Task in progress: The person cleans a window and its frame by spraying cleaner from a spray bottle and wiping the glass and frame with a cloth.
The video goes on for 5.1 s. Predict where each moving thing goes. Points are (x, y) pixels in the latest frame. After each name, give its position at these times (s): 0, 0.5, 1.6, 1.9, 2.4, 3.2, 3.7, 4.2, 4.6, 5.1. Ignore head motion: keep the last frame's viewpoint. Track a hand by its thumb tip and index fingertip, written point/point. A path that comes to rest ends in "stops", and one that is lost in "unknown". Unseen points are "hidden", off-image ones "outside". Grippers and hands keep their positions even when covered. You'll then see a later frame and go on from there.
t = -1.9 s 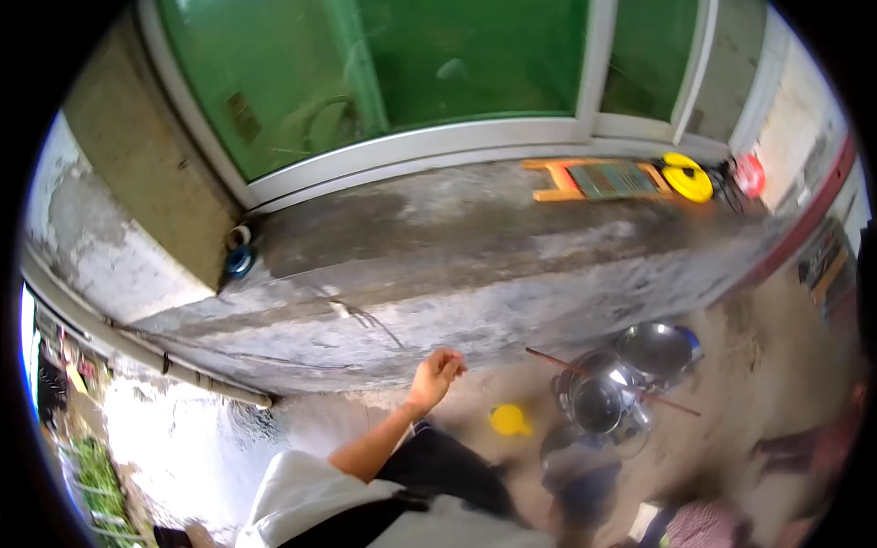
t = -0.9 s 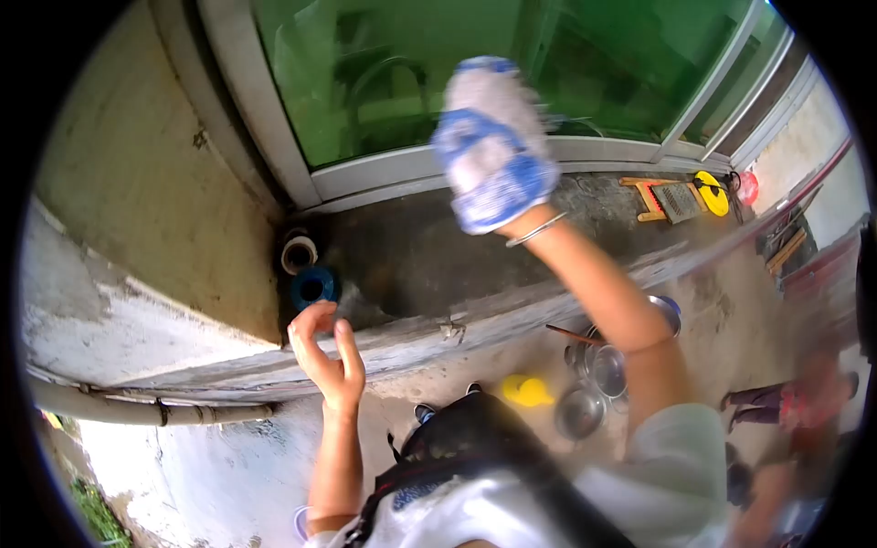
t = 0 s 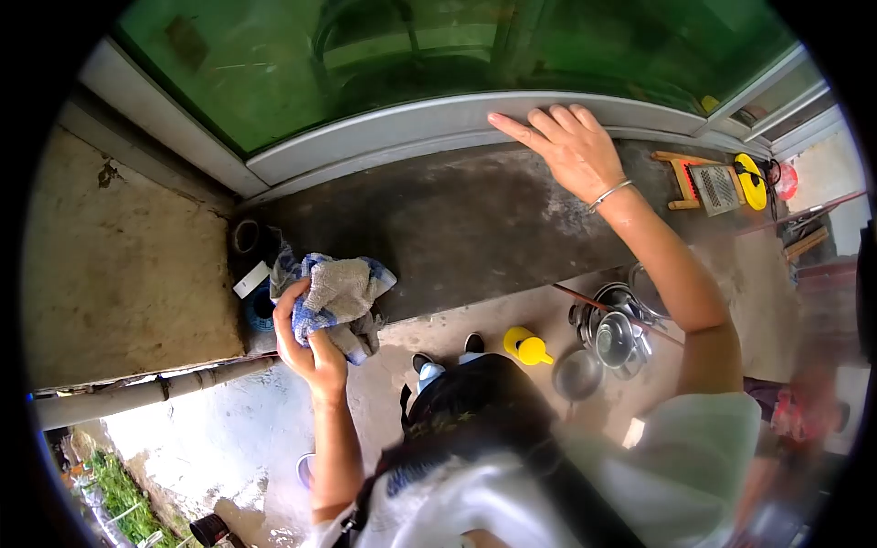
blue and white cloth: (333, 299) (446, 259) (638, 113) (688, 124) (587, 49) (509, 80) hidden hidden hidden hidden
left hand: (311, 320)/(300, 280) (454, 321)/(411, 212) (383, 270)/(381, 259) (382, 270)/(380, 259) (377, 274)/(376, 263) (372, 278)/(369, 268) (375, 296)/(364, 282) (376, 303)/(360, 285) stops
right hand: (560, 133)/(503, 112) (479, 286)/(473, 189) (640, 100)/(652, 97) (702, 110)/(714, 117) (565, 64)/(584, 31) (511, 99)/(482, 74) unknown

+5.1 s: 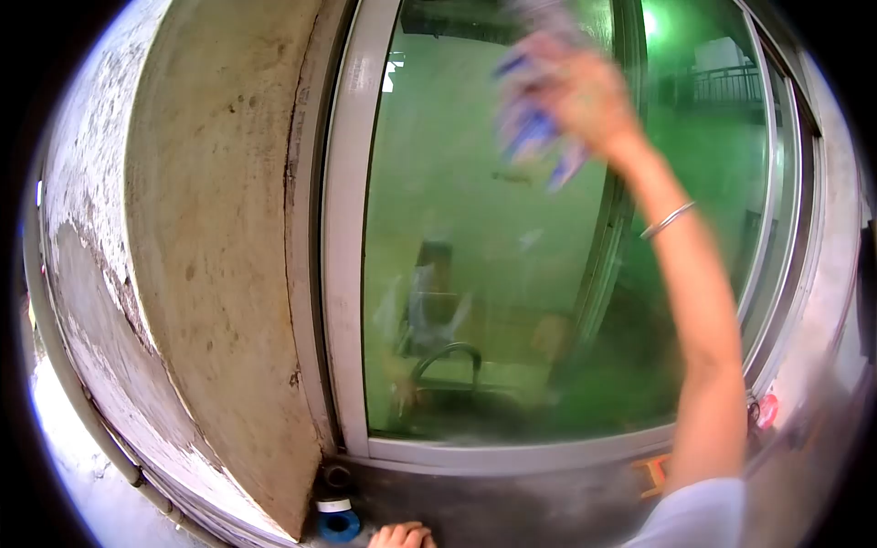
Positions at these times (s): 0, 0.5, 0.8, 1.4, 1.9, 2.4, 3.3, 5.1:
blue and white cloth: (541, 89) (736, 216) (685, 306) (712, 357) (746, 343) (726, 382) (710, 396) (762, 482)
green glass sliding window panel: (575, 219) (575, 219) (575, 219) (589, 346) (576, 347) (629, 361) (651, 352) (704, 381)
left hand: (428, 544)/(425, 532) (430, 535)/(432, 529) (435, 535)/(435, 530) (435, 534)/(438, 527) (435, 528)/(438, 515) (534, 479)/(516, 441) (548, 469)/(529, 435) (650, 426)/(617, 397)
right hand: (540, 110)/(534, 91) (721, 205)/(723, 179) (669, 295)/(699, 263) (702, 349)/(714, 330) (740, 331)/(746, 319) (729, 359)/(726, 356) (715, 372)/(709, 373) (779, 456)/(783, 442)

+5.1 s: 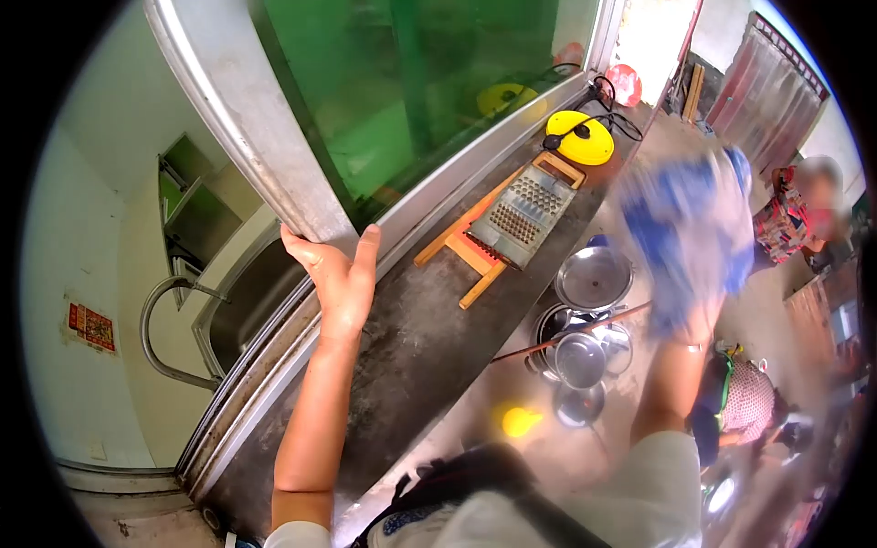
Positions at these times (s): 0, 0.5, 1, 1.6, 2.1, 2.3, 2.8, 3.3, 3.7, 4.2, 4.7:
blue and white cloth: (685, 233) (609, 370) (518, 449) (341, 520) (320, 521) (308, 528) (281, 529) (280, 359) (213, 426) (319, 502) (438, 538)
green glass sliding window panel: (411, 89) (444, 73) (440, 95) stops
left hand: (373, 221)/(291, 215) (391, 221)/(308, 199) (450, 460)/(396, 384) (331, 518)/(318, 491) (287, 527)/(286, 501) (281, 537)/(273, 514) (275, 537)/(258, 517) (264, 541)/(257, 533) (268, 541)/(261, 532) (310, 544)/(288, 538) (427, 531)/(429, 510)
right hand: (705, 187)/(699, 155) (638, 344)/(615, 307) (543, 400)/(504, 373) (359, 519)/(345, 506) (404, 476)/(396, 475) (389, 466)/(384, 467) (331, 492)/(324, 481) (272, 360)/(265, 331) (226, 449)/(207, 438) (327, 509)/(317, 480) outside/(494, 547)

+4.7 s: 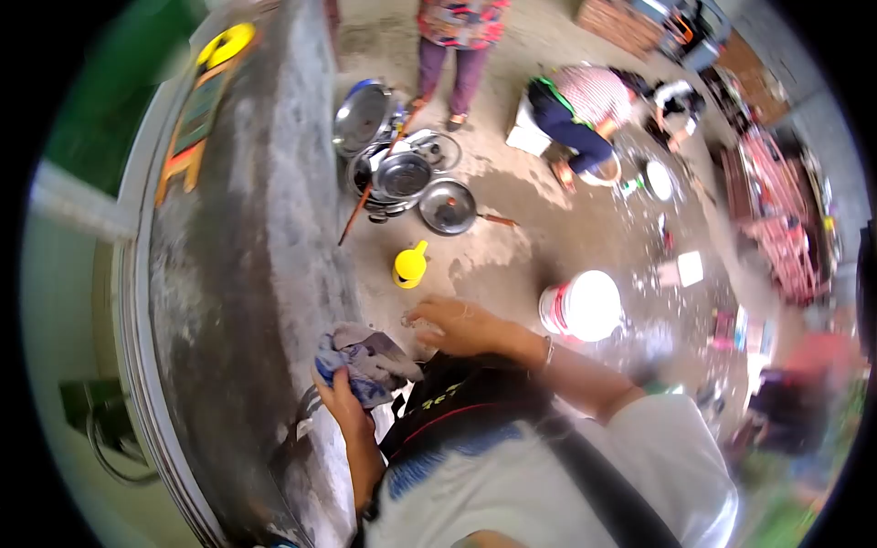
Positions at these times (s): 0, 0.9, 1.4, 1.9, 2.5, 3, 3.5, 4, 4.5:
blue and white cloth: (363, 363) (464, 268) (524, 167) (586, 164) (662, 153) (650, 164) (645, 173) (665, 160) (664, 154)
white spray bottle with green nozzle: (630, 186) (630, 186) (630, 186) (630, 186) (630, 186) (630, 186) (632, 185) (667, 159) (694, 148)
left hand: (339, 363)/(325, 345) (466, 233)/(467, 240) (534, 152)/(524, 157) (593, 157)/(582, 159) (662, 147)/(658, 153) (647, 160)/(644, 166) (642, 169)/(640, 175) (671, 166)/(662, 154) (700, 146)/(692, 132)
right hand: (424, 339)/(417, 320) (619, 313)/(616, 317) (634, 292)/(628, 297) (669, 268)/(665, 272) (683, 216)/(680, 218) (648, 183)/(648, 188) (638, 181)/(641, 186) (682, 159)/(681, 158) (707, 136)/(702, 130)

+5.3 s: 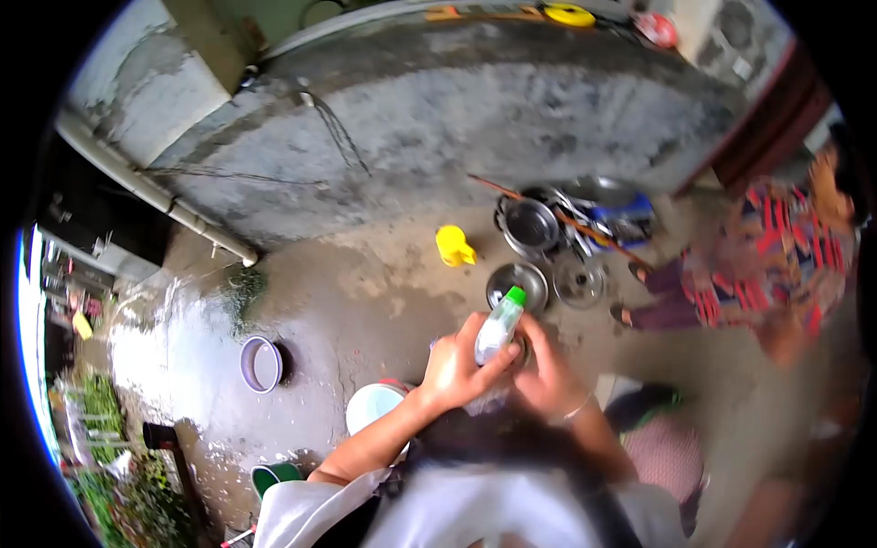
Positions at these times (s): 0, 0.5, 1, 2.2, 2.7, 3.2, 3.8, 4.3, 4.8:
blue and white cloth: (473, 390) (308, 223) (295, 130) (303, 58) (303, 60) (302, 59) (300, 59) (301, 60) (305, 46)
white spray bottle with green nozzle: (496, 342) (388, 201) (401, 79) (416, 8) (384, 10) (343, 20) (313, 30) (323, 34) (388, 23)
left hand: (514, 352)/(492, 327) (367, 201)/(355, 182) (306, 110)/(303, 103) (308, 63)/(306, 53) (310, 65)/(308, 53) (309, 62)/(307, 52) (307, 60)/(305, 51) (307, 64)/(307, 55) (312, 46)/(313, 42)
right hand: (522, 370)/(517, 313) (380, 205)/(387, 168) (375, 48)/(382, 38) (378, 0)/(394, 2) (346, 9)/(361, 10) (303, 25)/(318, 25) (272, 37)/(288, 33) (287, 32)/(302, 29) (358, 5)/(369, 6)

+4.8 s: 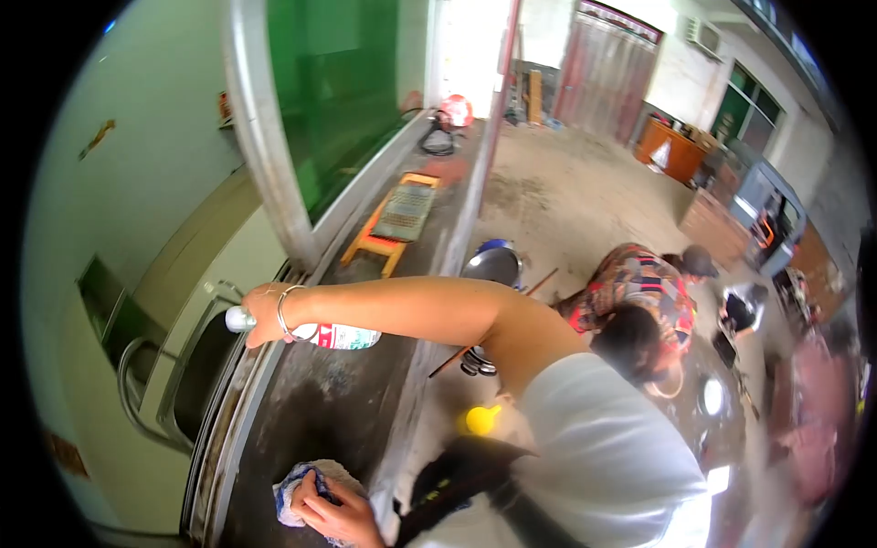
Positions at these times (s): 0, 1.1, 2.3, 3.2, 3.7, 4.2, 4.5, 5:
blue and white cloth: (315, 493) (298, 490) (299, 492) (332, 282) (362, 298) (355, 382) (357, 388) (358, 393)
white spray bottle with green nozzle: (318, 332) (360, 250) (332, 312) (489, 222) (434, 194) (388, 192) (402, 235) (411, 246)
left hand: (323, 480)/(310, 474) (326, 473)/(306, 463) (327, 482)/(310, 475) (310, 248)/(291, 242) (360, 297)/(345, 286) (351, 406)/(345, 398) (354, 408)/(348, 402) (358, 409)/(351, 404)
right hand: (250, 343)/(265, 328) (273, 256)/(298, 240) (252, 293)/(267, 286) (460, 205)/(449, 205) (397, 179)/(385, 170) (323, 145)/(327, 146) (324, 197)/(333, 197) (329, 220)/(344, 217)

